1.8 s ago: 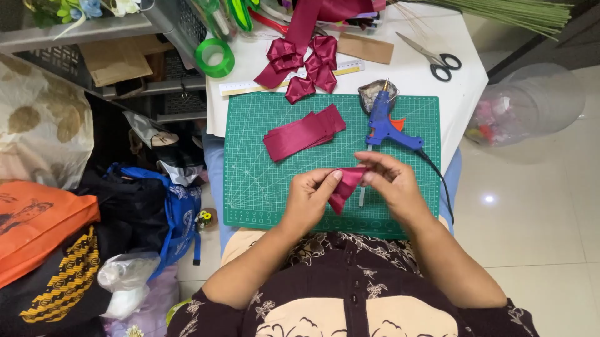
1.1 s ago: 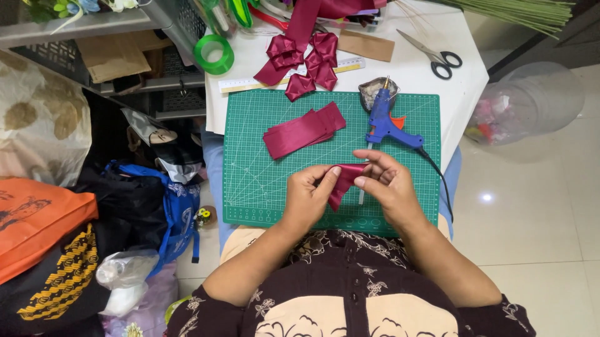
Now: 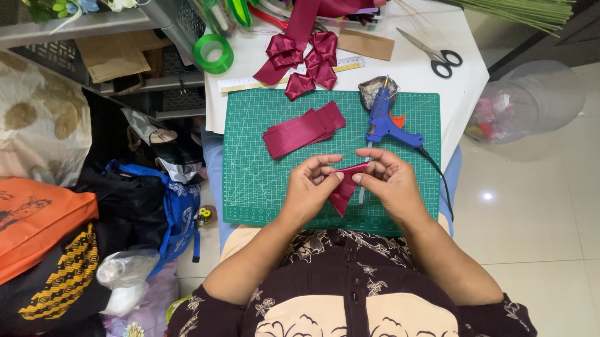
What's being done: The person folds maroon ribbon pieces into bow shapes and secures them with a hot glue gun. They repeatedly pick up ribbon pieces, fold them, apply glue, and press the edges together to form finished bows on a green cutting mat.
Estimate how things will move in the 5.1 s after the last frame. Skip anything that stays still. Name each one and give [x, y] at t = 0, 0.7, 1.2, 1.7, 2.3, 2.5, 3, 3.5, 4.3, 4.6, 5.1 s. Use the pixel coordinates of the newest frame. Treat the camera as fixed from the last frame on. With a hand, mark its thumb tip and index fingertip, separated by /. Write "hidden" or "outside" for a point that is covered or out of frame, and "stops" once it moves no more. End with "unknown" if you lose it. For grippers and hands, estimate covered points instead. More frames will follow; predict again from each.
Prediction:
folded maroon ribbon petal: [344, 187] [335, 180] [326, 170] [325, 173] [326, 174] [326, 174] [326, 174] [325, 176] [321, 170] [326, 174] [333, 181]
blue hot glue gun: [384, 123] [382, 118] [396, 181] [385, 178] [386, 178] [386, 178] [382, 179] [382, 181] [378, 118] [379, 124] [379, 124]
left hand: [344, 175]/[341, 157] [328, 167]/[320, 146] [315, 159]/[304, 140] [315, 160]/[307, 141] [317, 161]/[308, 140] [316, 160]/[308, 141] [317, 161]/[305, 139] [316, 161]/[305, 140] [312, 158]/[303, 140] [317, 160]/[302, 139] [329, 167]/[309, 136]
right hand: [351, 180]/[356, 151] [387, 142]/[395, 116] [395, 197]/[390, 205] [384, 192]/[385, 207] [386, 191]/[387, 204] [384, 191]/[387, 204] [382, 195]/[384, 207] [386, 192]/[386, 191] [389, 132]/[389, 107] [389, 140]/[392, 120] [344, 168]/[338, 145]

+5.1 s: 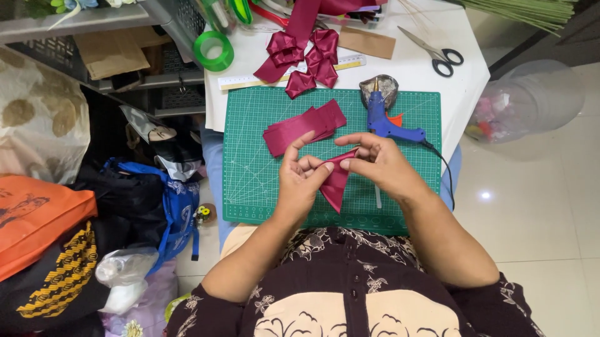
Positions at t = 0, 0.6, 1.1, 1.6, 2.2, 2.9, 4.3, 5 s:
folded maroon ribbon petal: [335, 180] [337, 180] [336, 180] [336, 179] [337, 183] [335, 186] [322, 175] [324, 176]
blue hot glue gun: [382, 123] [382, 123] [382, 123] [382, 123] [382, 123] [382, 123] [379, 179] [383, 177]
left hand: [331, 165]/[311, 134] [332, 167]/[314, 135] [338, 172]/[316, 136] [337, 172]/[314, 135] [339, 175]/[332, 147] [338, 170]/[327, 141] [323, 164]/[300, 128] [325, 166]/[303, 130]
right hand: [346, 166]/[340, 143] [344, 173]/[339, 145] [342, 175]/[338, 147] [354, 164]/[352, 150] [348, 163]/[347, 159] [359, 148]/[357, 141] [376, 188]/[381, 183] [380, 183]/[386, 183]

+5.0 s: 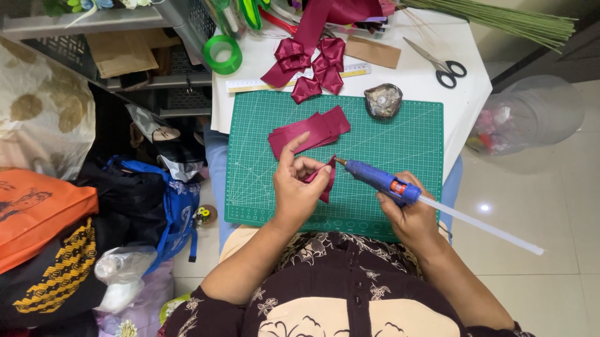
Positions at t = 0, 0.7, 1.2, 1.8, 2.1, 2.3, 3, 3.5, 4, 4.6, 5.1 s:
folded maroon ribbon petal: [326, 181] [327, 181] [327, 182] [326, 186] [326, 184] [326, 184] [326, 183] [327, 187] [327, 188] [330, 186] [339, 191]
blue hot glue gun: [384, 183] [383, 183] [383, 184] [397, 126] [397, 181] [387, 185] [387, 183] [374, 198] [388, 137] [384, 131] [384, 131]
left hand: [327, 171]/[307, 135] [329, 169]/[309, 135] [327, 169]/[307, 135] [326, 167]/[306, 136] [324, 167]/[305, 137] [324, 167]/[304, 136] [327, 171]/[308, 137] [327, 171]/[309, 137] [326, 169]/[309, 137] [329, 167]/[310, 138] [340, 172]/[322, 142]
right hand: [381, 190]/[387, 190] [380, 191]/[385, 191] [378, 192]/[386, 192] [394, 135]/[405, 126] [388, 191]/[388, 193] [386, 195]/[386, 193] [383, 191]/[388, 193] [371, 205]/[382, 193] [388, 147]/[397, 130] [376, 152]/[374, 140] [344, 172]/[350, 164]

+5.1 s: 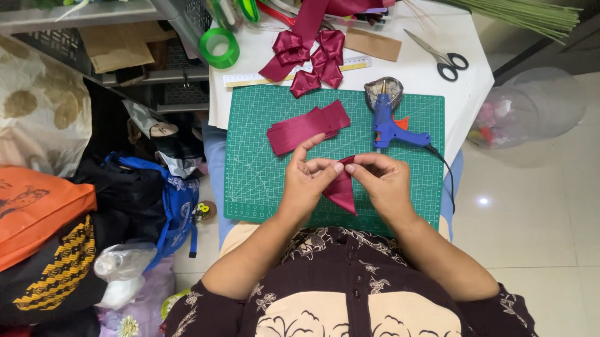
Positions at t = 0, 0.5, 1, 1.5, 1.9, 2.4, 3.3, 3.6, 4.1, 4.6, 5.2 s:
folded maroon ribbon petal: [340, 186] [338, 193] [338, 196] [338, 195] [337, 194] [338, 185] [328, 178] [330, 176] [340, 162] [320, 150] [308, 141]
blue hot glue gun: [388, 125] [388, 125] [388, 125] [388, 125] [388, 125] [388, 125] [388, 125] [388, 125] [388, 125] [385, 124] [379, 195]
left hand: [341, 167]/[322, 136] [338, 173]/[328, 142] [337, 178]/[328, 141] [339, 178]/[327, 138] [341, 176]/[322, 137] [342, 172]/[318, 133] [328, 163]/[301, 132] [334, 166]/[310, 135] [346, 177]/[331, 145] [329, 162]/[303, 127] [319, 156]/[287, 121]
right hand: [345, 167]/[351, 159] [350, 172]/[347, 171] [355, 179]/[350, 182] [350, 179]/[346, 181] [364, 179]/[348, 175] [343, 181]/[344, 181] [368, 171]/[369, 169] [345, 198]/[339, 201] [353, 186]/[350, 186] [395, 145]/[400, 118] [378, 209]/[378, 195]

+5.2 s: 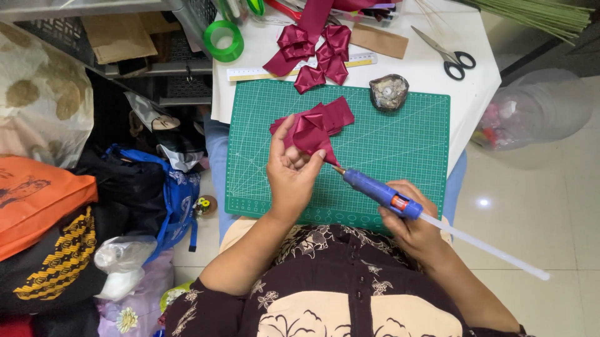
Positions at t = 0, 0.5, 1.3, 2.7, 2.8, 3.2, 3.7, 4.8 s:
folded maroon ribbon petal: [312, 138] [314, 137] [312, 136] [338, 153] [339, 153] [340, 151] [342, 151] [352, 152]
blue hot glue gun: [383, 194] [382, 189] [381, 189] [399, 124] stops
left hand: [323, 153]/[291, 117] [325, 151]/[292, 115] [323, 151]/[290, 115] [340, 172]/[320, 134] [346, 171]/[325, 130] [343, 167]/[322, 130] [347, 169]/[323, 130] [347, 170]/[318, 130]
right hand: [381, 207]/[381, 194] [379, 200]/[381, 193] [380, 198]/[382, 195] [351, 179]/[352, 176] [351, 177]/[352, 175] [355, 166]/[358, 166] [354, 163]/[357, 164] [349, 166]/[352, 165]

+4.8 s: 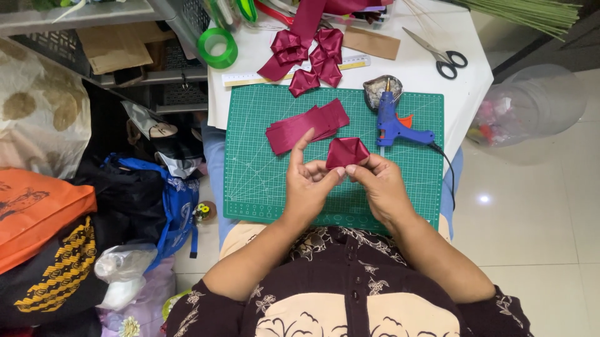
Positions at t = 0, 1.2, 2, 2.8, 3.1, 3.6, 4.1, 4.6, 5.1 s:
folded maroon ribbon petal: [346, 154] [325, 124] [314, 62] stops
flat maroon ribbon strip: [297, 129] [297, 129] [297, 129] [295, 114] [337, 147] [330, 151] [335, 152] [340, 144] [333, 142]
left hand: [342, 171]/[313, 133] [322, 140]/[296, 104] [307, 108]/[302, 99] [297, 101]/[291, 100] [343, 135]/[331, 139] [343, 155]/[344, 148] [346, 160]/[339, 150] [353, 165]/[339, 144] [345, 158]/[328, 136]
right hand: [345, 168]/[348, 166] [369, 164]/[369, 145] [373, 180]/[371, 167] [363, 178]/[365, 165] [335, 177]/[329, 173] [356, 167]/[352, 167] [352, 169]/[363, 155] [351, 168]/[355, 166] [350, 170]/[351, 170]

